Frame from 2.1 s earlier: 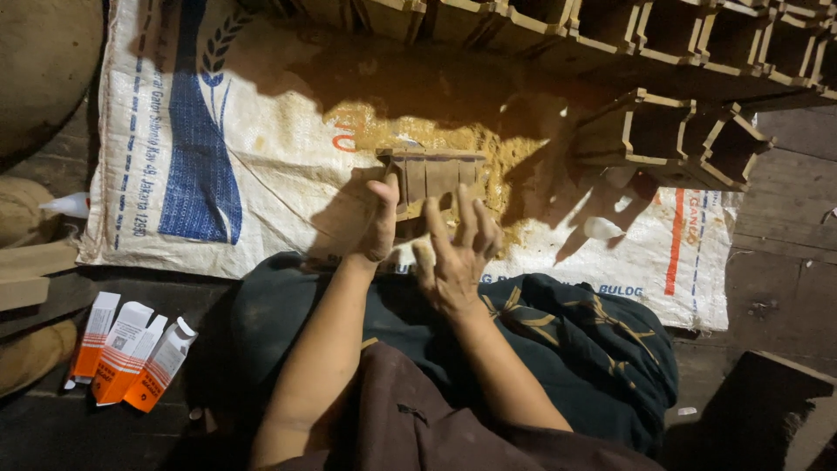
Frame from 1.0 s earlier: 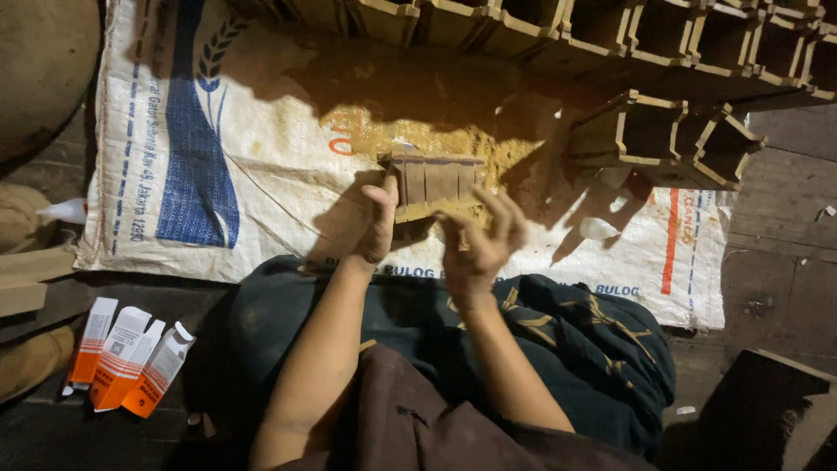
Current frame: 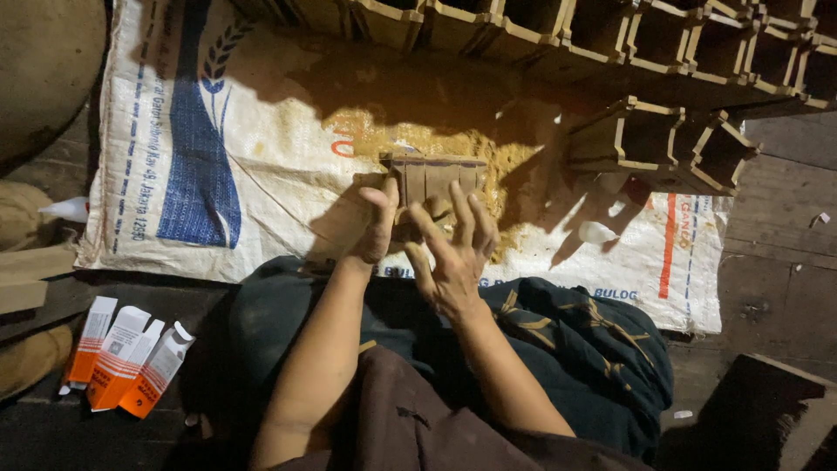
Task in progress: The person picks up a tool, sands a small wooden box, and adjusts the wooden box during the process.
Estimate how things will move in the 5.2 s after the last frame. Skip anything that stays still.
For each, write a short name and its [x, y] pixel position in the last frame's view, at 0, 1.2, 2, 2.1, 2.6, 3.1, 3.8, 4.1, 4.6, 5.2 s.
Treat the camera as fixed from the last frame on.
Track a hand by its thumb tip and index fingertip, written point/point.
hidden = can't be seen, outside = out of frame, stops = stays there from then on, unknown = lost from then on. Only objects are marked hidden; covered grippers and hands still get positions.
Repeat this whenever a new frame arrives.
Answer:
small wooden box: [437, 184] [434, 199] [436, 202] [436, 201] [431, 190] [427, 186] [435, 195] [437, 199] [440, 199] [416, 184]
left hand: [402, 186]/[416, 166] [380, 199]/[402, 198] [382, 204]/[404, 187] [386, 203]/[405, 189] [370, 197]/[399, 197] [365, 193]/[375, 185] [363, 190]/[382, 182] [356, 189]/[404, 187] [393, 187]/[417, 180] [401, 185]/[413, 183]
right hand: [404, 250]/[403, 216] [476, 220]/[492, 211] [469, 228]/[498, 205] [465, 221]/[496, 204] [430, 235]/[436, 210] [414, 245]/[409, 233] [444, 229]/[445, 225] [413, 226]/[435, 215] [426, 211]/[442, 210] [570, 246]/[588, 247]

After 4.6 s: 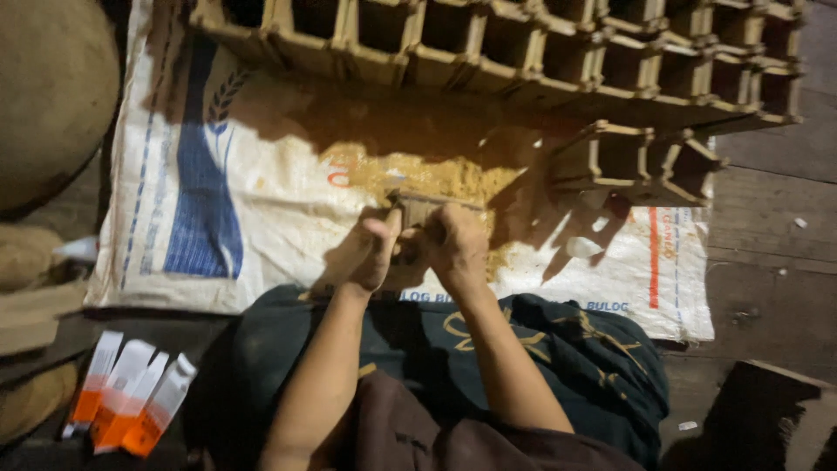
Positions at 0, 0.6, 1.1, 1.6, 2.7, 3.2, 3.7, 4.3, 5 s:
small wooden box: [429, 218] [407, 207] [418, 209] [421, 209] [420, 205] stops
small white glue bottle: [583, 247] [589, 253] [585, 252] [525, 237] [435, 258] [416, 261] stops
left hand: [384, 209]/[408, 202] [393, 209]/[404, 206] [402, 203]/[414, 207] [354, 215]/[353, 204] [355, 214]/[347, 214] [357, 215]/[352, 206] [367, 215]/[360, 206] [359, 209]/[358, 203] [375, 221]/[369, 214]
right hand: [418, 231]/[433, 229] [558, 259]/[575, 258] [571, 245]/[585, 243] [517, 235]/[524, 223] [438, 266]/[447, 250] [426, 263]/[423, 251] [421, 265]/[416, 255] stops

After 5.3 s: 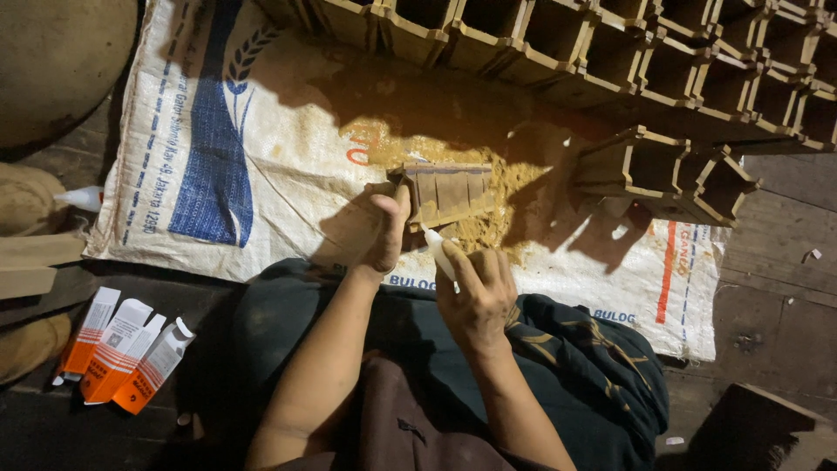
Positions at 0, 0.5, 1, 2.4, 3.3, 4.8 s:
small wooden box: [447, 194] [445, 196] [446, 196] [445, 198] [414, 177] [434, 188]
small white glue bottle: [441, 253] [453, 250] [466, 248] [501, 242] [578, 252] [552, 228]
left hand: [391, 207]/[392, 200] [390, 206]/[402, 201] [383, 208]/[406, 205] [375, 204]/[406, 202] [402, 195]/[400, 193] [383, 181]/[409, 171]
right hand: [443, 253]/[444, 248] [458, 252]/[457, 246] [472, 251]/[472, 243] [501, 240]/[506, 239] [573, 260]/[588, 249] [543, 244]/[558, 231]

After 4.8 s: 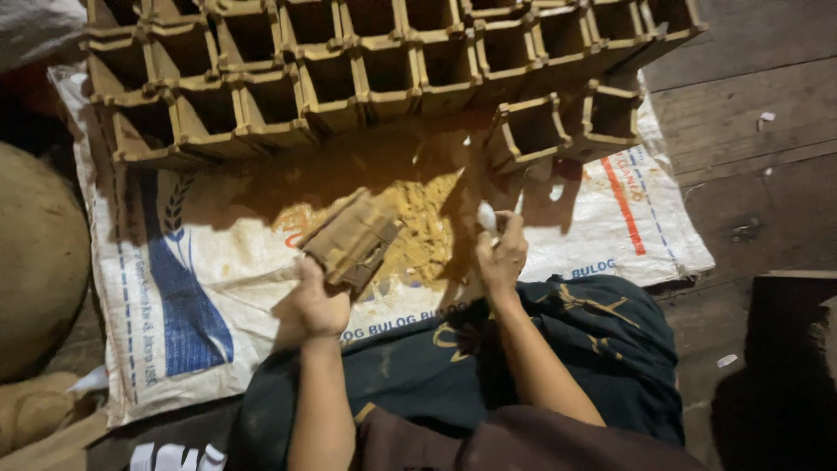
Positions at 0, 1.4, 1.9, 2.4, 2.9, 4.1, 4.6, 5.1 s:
small wooden box: [351, 239] [372, 247] [302, 241] [363, 247] [378, 253] [370, 256] [378, 257] [379, 258]
left hand: [299, 256]/[326, 235] [295, 262]/[327, 287] [298, 240]/[292, 235] [354, 263]/[337, 263] [373, 268]/[360, 273] [363, 262]/[354, 263] [369, 267]/[359, 267] [369, 266]/[360, 268]
right hand: [490, 235]/[495, 218] [399, 222]/[399, 236] [434, 251]/[442, 236] [431, 250]/[433, 249] [406, 241]/[414, 228] [416, 238]/[418, 230] [399, 247]/[407, 224] [398, 235]/[404, 219]

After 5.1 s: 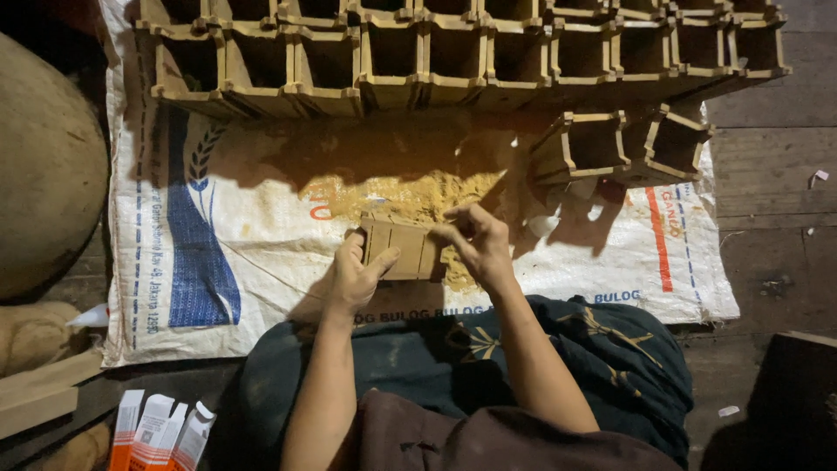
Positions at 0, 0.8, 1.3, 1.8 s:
small wooden box: [403, 249] [402, 244] [405, 244] [382, 229]
left hand: [393, 255]/[382, 256] [400, 259]/[384, 245] [408, 258]/[388, 248] [373, 239]/[359, 240]
right hand: [433, 231]/[442, 215] [470, 231]/[475, 231] [433, 229]/[447, 202] [462, 239]/[465, 223]

